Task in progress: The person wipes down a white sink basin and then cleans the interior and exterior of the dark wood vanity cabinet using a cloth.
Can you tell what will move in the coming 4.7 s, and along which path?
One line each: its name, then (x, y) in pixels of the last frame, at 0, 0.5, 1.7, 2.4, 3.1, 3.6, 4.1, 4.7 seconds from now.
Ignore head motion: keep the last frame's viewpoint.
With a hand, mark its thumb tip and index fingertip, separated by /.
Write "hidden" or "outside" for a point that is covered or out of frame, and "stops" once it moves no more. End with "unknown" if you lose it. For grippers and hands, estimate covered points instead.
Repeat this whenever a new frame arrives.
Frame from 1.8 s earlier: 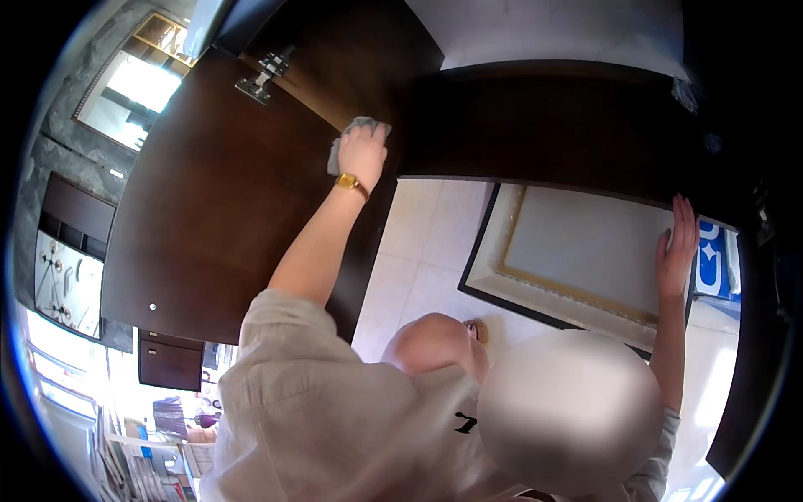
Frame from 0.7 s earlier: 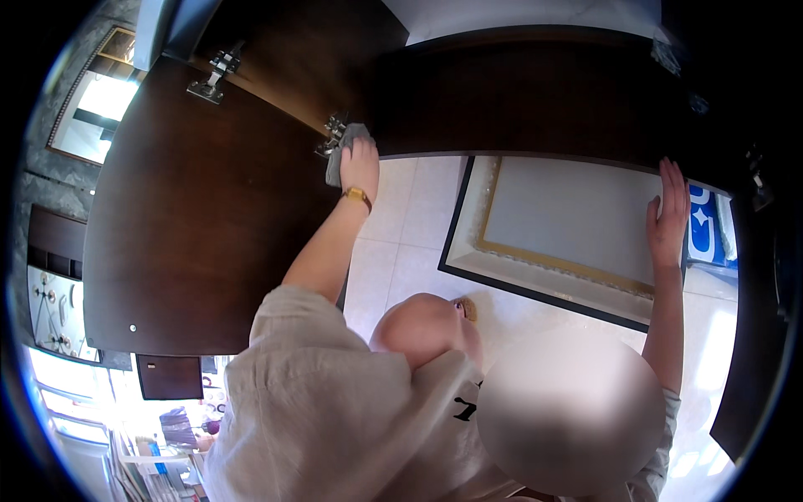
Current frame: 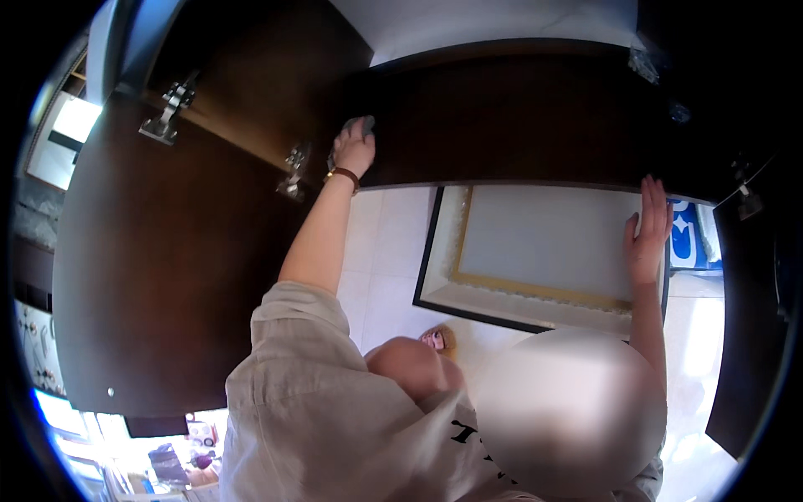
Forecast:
gray cleaning cloth: (351, 136) (366, 90) (458, 150) (626, 174) (534, 212) (690, 172) (564, 153) (731, 322)
left hand: (370, 135)/(362, 117) (395, 84)/(378, 76) (475, 172)/(476, 140) (635, 206)/(658, 192) (525, 238)/(515, 179) (497, 209)/(485, 159) (480, 201)/(463, 155) (479, 199)/(466, 157)
right hand: (642, 213)/(643, 181) (642, 215)/(645, 185) (638, 238)/(633, 225) (698, 224)/(699, 205) (592, 233)/(594, 201) (673, 187)/(691, 161) (555, 206)/(544, 180) (713, 323)/(716, 308)

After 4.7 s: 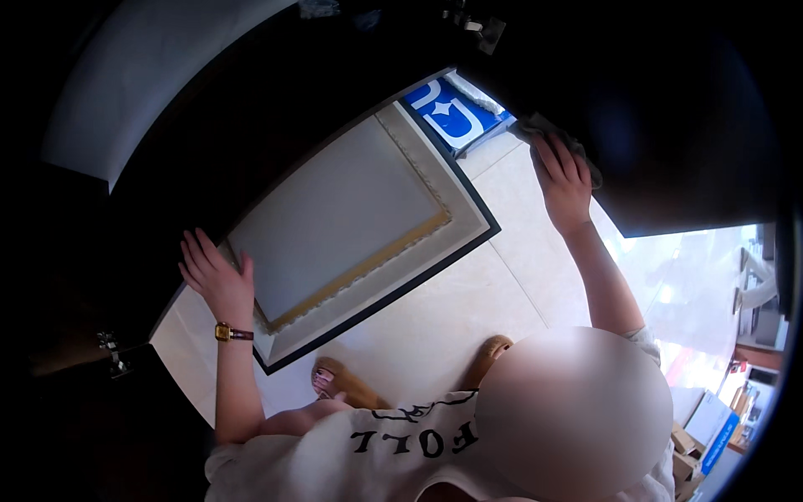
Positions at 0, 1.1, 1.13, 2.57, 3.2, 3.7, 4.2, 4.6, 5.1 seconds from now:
gray cleaning cloth: (560, 143) (563, 156) (552, 141) hidden (564, 90) (610, 168) (639, 243) (650, 293) (528, 370)
left hand: (238, 248)/(198, 227) (378, 141)/(385, 92) (378, 140)/(382, 91) (392, 138)/(388, 90) (398, 138)/(394, 93) (404, 132)/(395, 90) (410, 122)/(400, 88) (348, 110)/(342, 83) (430, 458)/(508, 290)
right hand: (539, 159)/(531, 146) (553, 175)/(547, 167) (540, 162)/(534, 155) unknown

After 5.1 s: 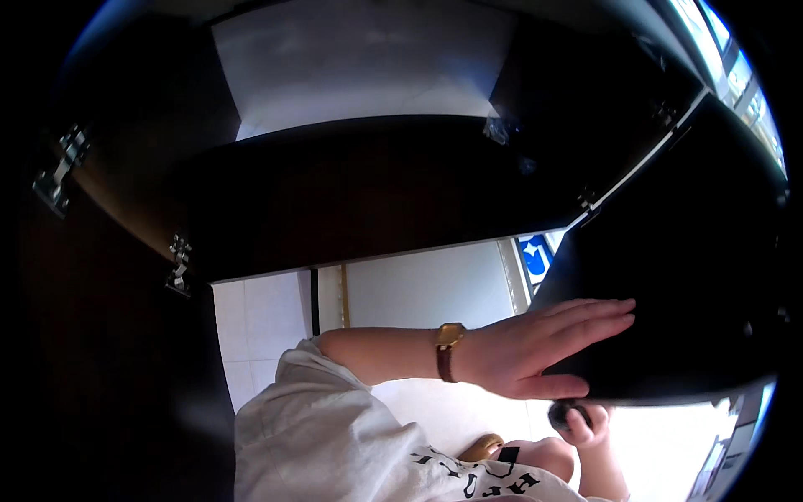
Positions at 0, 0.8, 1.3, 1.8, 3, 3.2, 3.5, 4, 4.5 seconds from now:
gray cleaning cloth: (567, 415) (688, 135) (665, 137) (461, 218) (458, 254) (421, 275) (497, 243) (668, 363) hidden
dark wood cabinet door: (113, 358) (113, 358) (113, 358) (113, 358) (113, 358) (113, 358) (113, 358) (113, 358) (140, 230)
dark wood cabinet door: (684, 270) (618, 159) (559, 147) (542, 162) (553, 147) (584, 105) (640, 68) stops
left hand: (576, 398)/(623, 319) (524, 242)/(521, 202) (465, 164)/(464, 149) (442, 127)/(445, 142) (408, 145)/(402, 119) (410, 171)/(404, 151) (429, 201)/(413, 168) (63, 414)/(92, 428) (334, 348)/(356, 339)
right hand: (552, 415)/(565, 411) (669, 147)/(695, 136) (651, 139)/(678, 129) (442, 254)/(432, 234) (490, 247)/(483, 246) (457, 252)/(439, 245) (537, 218)/(500, 207) (687, 291)/(653, 293) unknown

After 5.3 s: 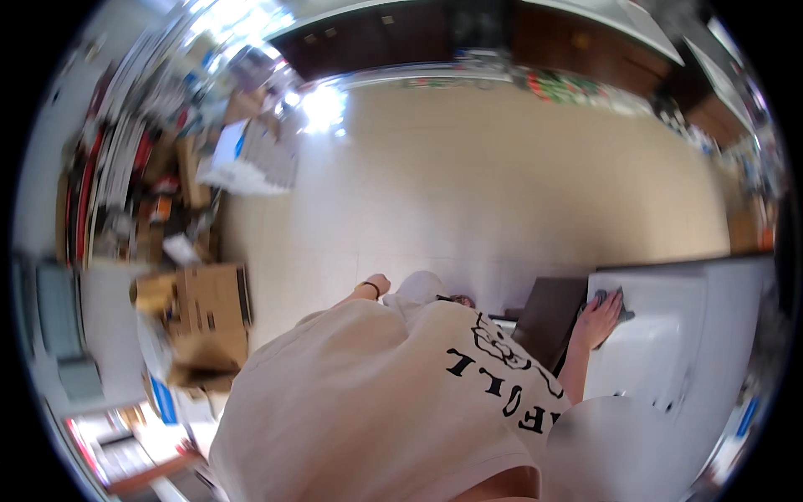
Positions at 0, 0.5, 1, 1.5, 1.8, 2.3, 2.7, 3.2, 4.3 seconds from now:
gray cleaning cloth: (610, 307) (611, 297) (521, 187) (439, 117) (316, 52) (264, 29) (281, 27) (290, 13) (313, 1)
left hand: (387, 286)/(385, 286) (363, 317)/(364, 320) (299, 251)/(302, 255) (299, 129)/(303, 132) (287, 56)/(286, 54) (273, 29)/(262, 26) (293, 26)/(286, 23) (302, 8)/(292, 9) (323, 1)/outside
right hand: (598, 299)/(616, 290) (601, 304)/(610, 284) (505, 245)/(512, 230) (428, 112)/(437, 113) (314, 45)/(313, 50) (360, 3)/(363, 1) (390, 16)/(397, 16) (384, 15)/(388, 15) (381, 15)/(384, 14)

